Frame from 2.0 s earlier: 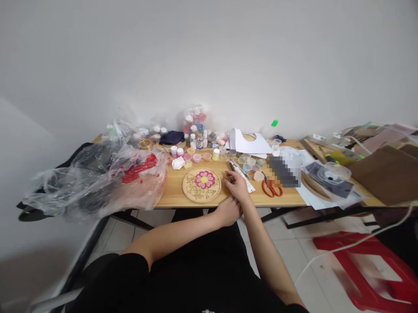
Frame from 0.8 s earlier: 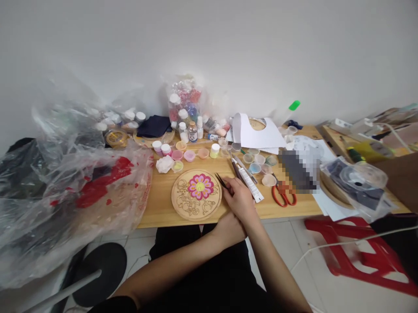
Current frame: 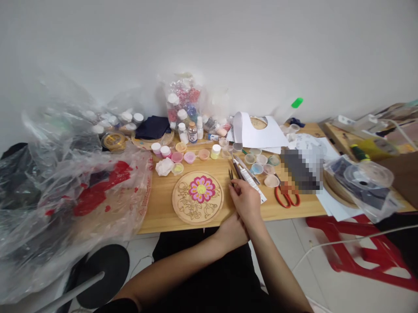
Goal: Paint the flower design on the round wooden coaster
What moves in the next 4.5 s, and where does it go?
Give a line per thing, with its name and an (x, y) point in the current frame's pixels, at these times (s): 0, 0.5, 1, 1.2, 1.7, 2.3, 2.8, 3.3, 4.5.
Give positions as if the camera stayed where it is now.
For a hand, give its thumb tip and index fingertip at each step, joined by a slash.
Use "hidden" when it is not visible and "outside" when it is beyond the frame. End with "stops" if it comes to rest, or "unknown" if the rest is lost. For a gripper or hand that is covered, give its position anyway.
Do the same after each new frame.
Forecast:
right hand: (232, 186)/(229, 182) (235, 187)/(232, 183) (239, 195)/(240, 193) (246, 195)/(244, 196) (247, 192)/(246, 192) (245, 186)/(244, 188) (241, 178)/(240, 179) (241, 173)/(238, 172) (166, 144)/(169, 146)

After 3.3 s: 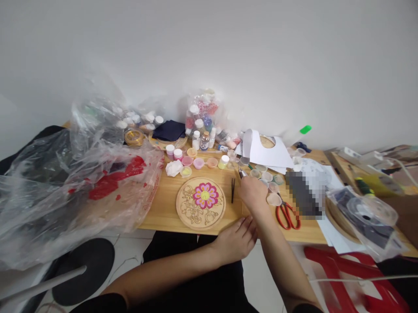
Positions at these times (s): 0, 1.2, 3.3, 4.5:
right hand: (245, 186)/(242, 185) (181, 147)/(183, 149) (183, 210)/(187, 213) (225, 180)/(224, 182)

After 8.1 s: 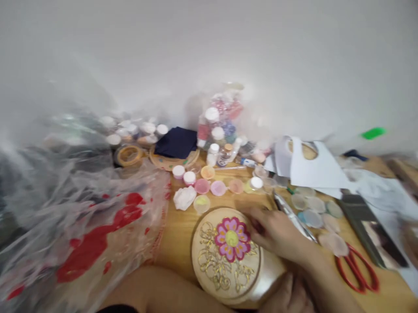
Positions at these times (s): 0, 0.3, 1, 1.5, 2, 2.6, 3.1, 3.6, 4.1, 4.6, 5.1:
small lidded cup of dark green paint: (334, 209) (334, 209) (334, 209) (334, 209) (334, 209) (334, 209) (334, 209) (334, 209) (334, 209) (347, 221) (361, 234)
right hand: (251, 227)/(240, 215) (251, 224)/(236, 208) (249, 213)/(245, 210) (250, 214)/(244, 211) (250, 212)/(245, 210) (251, 215)/(243, 206) (250, 215)/(242, 211) (278, 291)/(273, 274) (338, 215)/(323, 200) unknown

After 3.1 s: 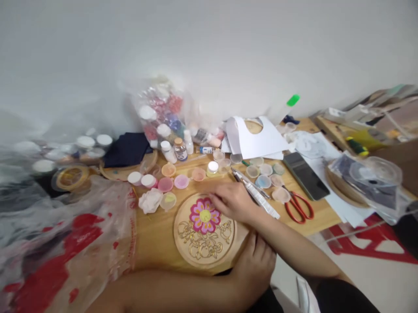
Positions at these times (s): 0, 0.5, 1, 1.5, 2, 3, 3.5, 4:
small lidded cup of dark green paint: (278, 169) (278, 169) (278, 169) (288, 174) (298, 181) (163, 257) (195, 209) (187, 273)
left hand: (273, 258)/(270, 242) (267, 249)/(271, 236) (269, 254)/(272, 236) (264, 252)/(271, 235) (265, 253)/(272, 236) (178, 254)/(167, 237) (207, 223)/(202, 204) (209, 277)/(189, 255)
right hand: (211, 195)/(205, 194) (235, 245)/(226, 234) (281, 172)/(271, 163) unknown

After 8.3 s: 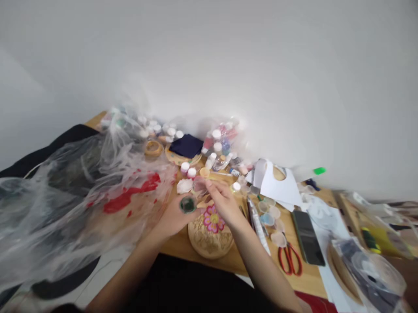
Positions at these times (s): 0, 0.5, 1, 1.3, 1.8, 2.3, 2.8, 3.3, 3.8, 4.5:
small lidded cup of dark green paint: (187, 204) (168, 198) (161, 200) (161, 200) (157, 201) (153, 203) (150, 210) (151, 223) (176, 213) (181, 190)
blue pigment bottle with white cap: (225, 143) hidden hidden hidden hidden hidden hidden hidden hidden (251, 134)
left hand: (207, 208)/(193, 210) (188, 200)/(174, 204) (183, 201)/(169, 207) (183, 202)/(169, 205) (178, 203)/(166, 207) (175, 204)/(160, 210) (173, 212)/(159, 216) (175, 225)/(159, 228) (199, 216)/(184, 217) (203, 194)/(188, 196)
right hand: (207, 178)/(195, 186) (244, 122)/(236, 118) (230, 119)/(222, 120) (224, 124)/(219, 125) (223, 129)/(223, 135) (227, 143)/(231, 141) (224, 145)/(226, 140) (225, 146)/(226, 140) (228, 142)/(226, 137) (256, 139)/(248, 130)

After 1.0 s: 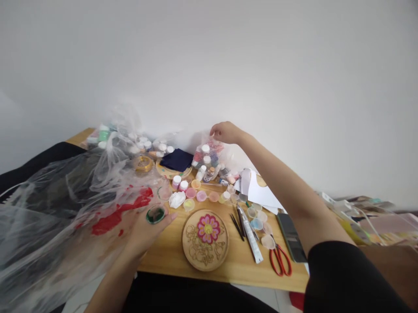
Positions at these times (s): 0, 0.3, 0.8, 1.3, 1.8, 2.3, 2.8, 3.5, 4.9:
small lidded cup of dark green paint: (155, 215) (155, 215) (151, 217) (146, 219) (144, 227) (146, 240) (171, 226) (175, 203) (170, 218)
blue pigment bottle with white cap: hidden hidden hidden hidden hidden hidden hidden (234, 148) (232, 168)
left hand: (178, 214)/(163, 222) (178, 215)/(163, 220) (173, 216)/(160, 222) (169, 217)/(154, 225) (167, 226)/(153, 232) (171, 238)/(154, 245) (194, 227)/(179, 230) (196, 204)/(181, 209) (193, 217)/(178, 222)
right hand: (216, 136)/(208, 137) (211, 139)/(207, 141) (210, 144)/(210, 149) (215, 156)/(218, 154) (212, 158)/(213, 153) (213, 158)/(213, 153) (215, 155)/(213, 151) (239, 152)/(232, 144) (237, 159)/(239, 155)

